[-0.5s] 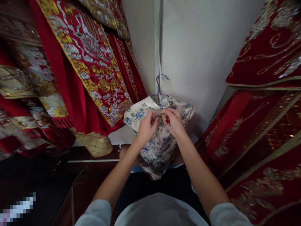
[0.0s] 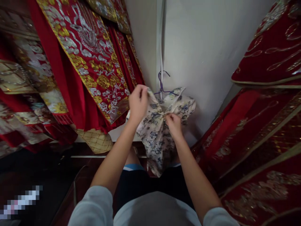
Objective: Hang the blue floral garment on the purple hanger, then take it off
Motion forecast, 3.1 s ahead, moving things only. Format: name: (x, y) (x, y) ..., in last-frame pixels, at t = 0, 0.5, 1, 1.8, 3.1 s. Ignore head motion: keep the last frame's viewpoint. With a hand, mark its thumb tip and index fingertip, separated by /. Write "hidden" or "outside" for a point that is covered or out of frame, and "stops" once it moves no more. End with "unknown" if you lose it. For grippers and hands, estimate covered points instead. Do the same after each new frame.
white garment with blue floral print: (160, 129) (158, 132) (162, 151) (166, 150) (158, 138)
left hand: (144, 91)/(146, 94) (131, 131)/(131, 134) (159, 135)/(162, 137) (145, 165)/(139, 166) (142, 109)/(143, 113)
right hand: (166, 116)/(166, 120) (168, 137)/(169, 142) (167, 136)/(163, 140) (174, 129)/(174, 127) (174, 118)/(176, 120)

